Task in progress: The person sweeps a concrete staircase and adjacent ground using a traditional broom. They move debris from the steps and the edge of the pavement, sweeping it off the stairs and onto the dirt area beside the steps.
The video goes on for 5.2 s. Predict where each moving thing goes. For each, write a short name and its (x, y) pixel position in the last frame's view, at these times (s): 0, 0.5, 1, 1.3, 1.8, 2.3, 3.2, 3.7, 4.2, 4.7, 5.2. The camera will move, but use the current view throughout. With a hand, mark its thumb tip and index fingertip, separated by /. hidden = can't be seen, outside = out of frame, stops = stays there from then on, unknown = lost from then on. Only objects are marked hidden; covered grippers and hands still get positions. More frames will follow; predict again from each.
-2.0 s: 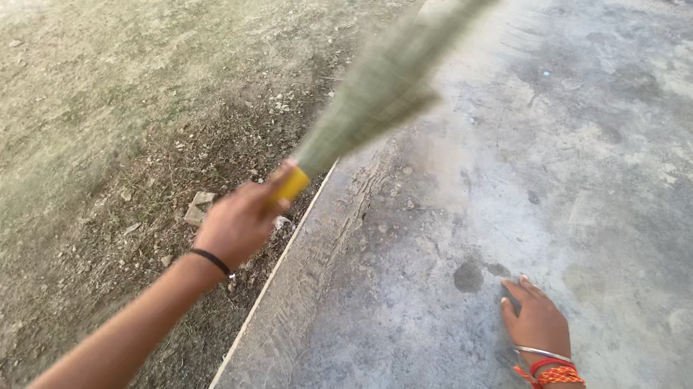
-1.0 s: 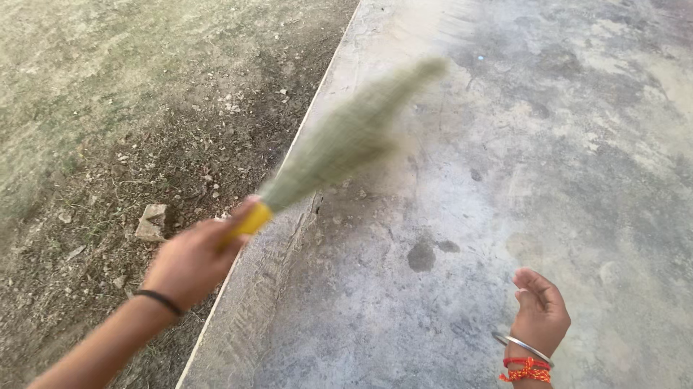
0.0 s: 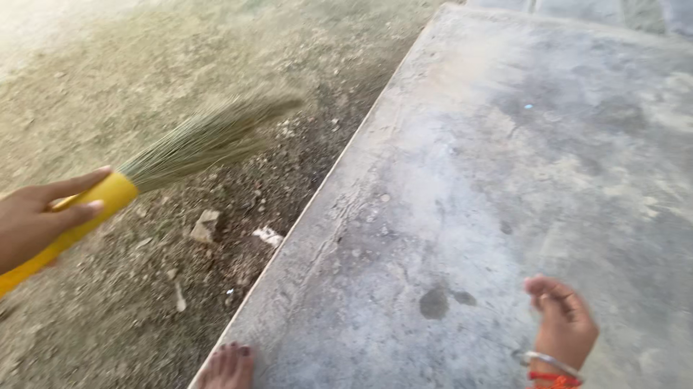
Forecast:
grass broom with yellow handle: (123, 186) (210, 162) (178, 165) (166, 158) (245, 119) (414, 90) (454, 95) (597, 90) (624, 204) (482, 155) (589, 204)
left hand: (104, 209)/(107, 177) (199, 177)/(197, 152) (173, 178)/(168, 165) (163, 172)/(155, 154) (248, 136)/(237, 111) (407, 111)/(410, 88) (450, 110)/(446, 102) (451, 95)/(452, 85) (380, 107)/(380, 99) (381, 116)/(381, 109) (348, 124)/(347, 119)
right hand: (547, 296)/(542, 281) (464, 150)/(459, 148) (305, 104)/(297, 102) (323, 102)/(313, 101) (428, 108)/(418, 103) (480, 146)/(470, 143) (494, 152)/(499, 151) (582, 97)/(582, 115) (599, 214)/(631, 190) (474, 163)/(491, 133) (570, 209)/(606, 181)

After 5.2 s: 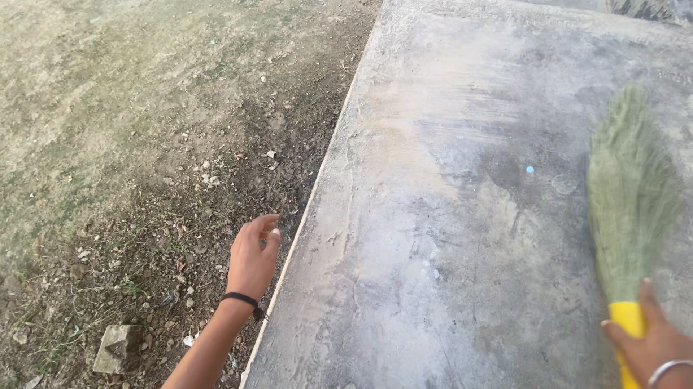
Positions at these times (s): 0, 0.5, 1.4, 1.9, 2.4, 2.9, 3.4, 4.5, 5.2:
grass broom with yellow handle: (626, 309) (438, 274) (402, 283) (580, 284) (362, 280) (568, 310) (372, 293) (347, 288) (410, 283)
left hand: (278, 231)/(276, 217) (282, 229)/(282, 213) (266, 236)/(267, 223) (247, 243)/(248, 231) (265, 246)/(266, 233) (264, 249)/(265, 237) (262, 249)/(264, 237) (248, 262)/(250, 250) (247, 243)/(249, 232)
right hand: (599, 314)/(646, 273) (426, 298)/(443, 227) (398, 305)/(413, 243) (550, 303)/(596, 254) (365, 307)/(367, 244) (519, 313)/(553, 258) (373, 322)/(377, 261) (349, 322)/(352, 253) (410, 312)/(420, 248)

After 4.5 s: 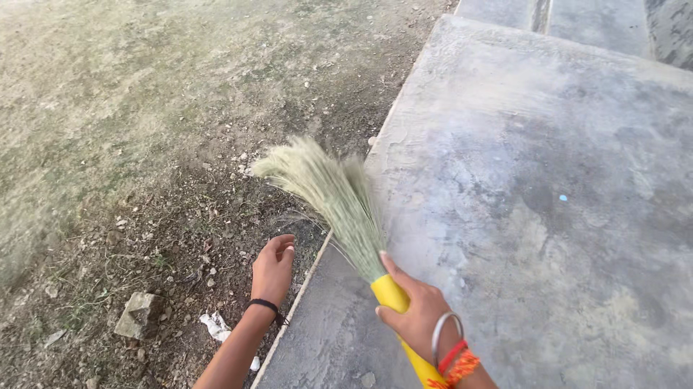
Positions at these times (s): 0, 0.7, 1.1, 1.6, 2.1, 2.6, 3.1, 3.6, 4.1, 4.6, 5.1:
grass broom with yellow handle: (386, 283) (444, 289) (505, 253) (440, 276) (579, 235) (361, 281) (618, 235) (388, 223) (471, 115) (380, 284) (304, 243)
left hand: (288, 249)/(290, 238) (290, 231)/(292, 221) (300, 219)/(303, 208) (314, 212)/(317, 202) (266, 216)/(270, 204) (330, 207)/(322, 172) (297, 227)/(290, 199) (353, 259)/(352, 234) (445, 180)/(426, 152) (337, 316)/(336, 277) (268, 294)/(260, 256)
right hand: (386, 316)/(394, 251) (441, 317)/(457, 257) (493, 280)/(512, 221) (439, 305)/(450, 244) (557, 249)/(590, 216) (365, 304)/(364, 242) (588, 248)/(628, 212) (390, 244)/(389, 195) (471, 148)/(487, 121) (536, 285)/(532, 266) (488, 283)/(488, 256)

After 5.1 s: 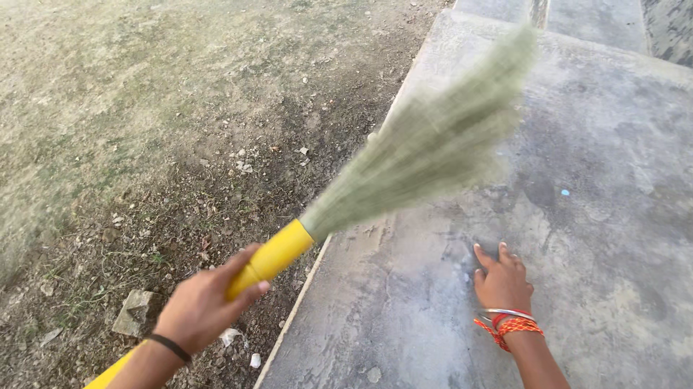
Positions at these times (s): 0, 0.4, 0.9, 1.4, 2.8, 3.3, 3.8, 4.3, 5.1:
grass broom with yellow handle: (298, 234) (243, 209) (263, 248) (292, 255) (320, 240) (261, 192) (505, 189) (417, 255) (498, 51)
left hand: (262, 285)/(254, 248) (226, 256)/(211, 236) (231, 290)/(223, 259) (238, 299)/(236, 256) (286, 300)/(275, 253) (246, 238)/(227, 218) (462, 231)/(453, 233) (355, 280)/(380, 312) (295, 146)/(295, 157)
right hand: (476, 274)/(476, 248) (465, 275)/(470, 247) (464, 279)/(469, 248) (464, 281)/(469, 259) (469, 283)/(471, 253) (471, 273)/(492, 245) (477, 286)/(468, 252) (387, 286)/(395, 279) (493, 122)/(516, 82)

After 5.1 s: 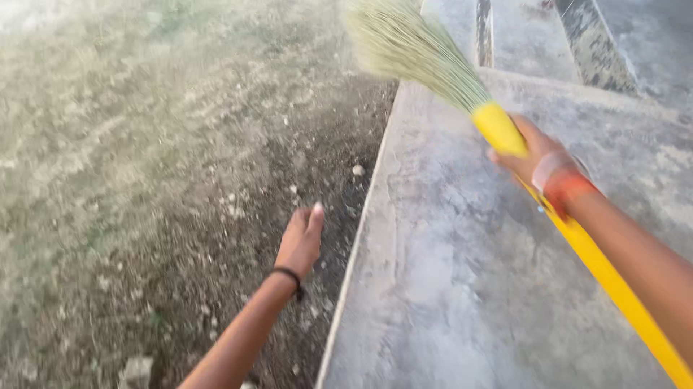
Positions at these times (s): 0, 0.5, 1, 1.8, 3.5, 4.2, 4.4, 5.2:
grass broom with yellow handle: (487, 113) (553, 160) (599, 194) (600, 165) (637, 181) (523, 127) (588, 137) (496, 133)
left hand: (321, 208)/(316, 216) (270, 139)/(263, 151) (334, 117)/(312, 126) (409, 152)/(396, 154) (440, 145)/(437, 130) (395, 119)/(386, 117) (384, 120)/(378, 126) (380, 115)/(375, 116)

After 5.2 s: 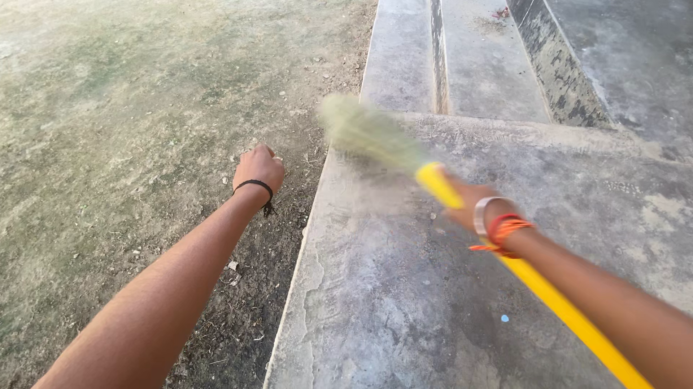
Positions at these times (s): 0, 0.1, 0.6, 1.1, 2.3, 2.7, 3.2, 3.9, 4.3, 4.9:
grass broom with yellow handle: (429, 173) (486, 163) (352, 197) (566, 205) (506, 269) (379, 239) (465, 235) (488, 193) (425, 288) (404, 179)
left hand: (274, 162)/(271, 160) (274, 163)/(273, 162) (273, 165)/(272, 160) (277, 176)/(272, 177) (241, 185)/(236, 187) (247, 181)/(247, 184) (255, 194)/(252, 193) (246, 189)/(239, 187) (249, 195)/(244, 187) (341, 169)/(323, 172)
right hand: (450, 215)/(447, 172) (490, 209)/(495, 165) (377, 235)/(361, 193) (564, 262)/(587, 245) (509, 330)/(527, 305) (406, 293)/(414, 266) (478, 291)/(492, 263) (494, 254)/(514, 235) (448, 348)/(457, 304) (386, 243)/(414, 220)

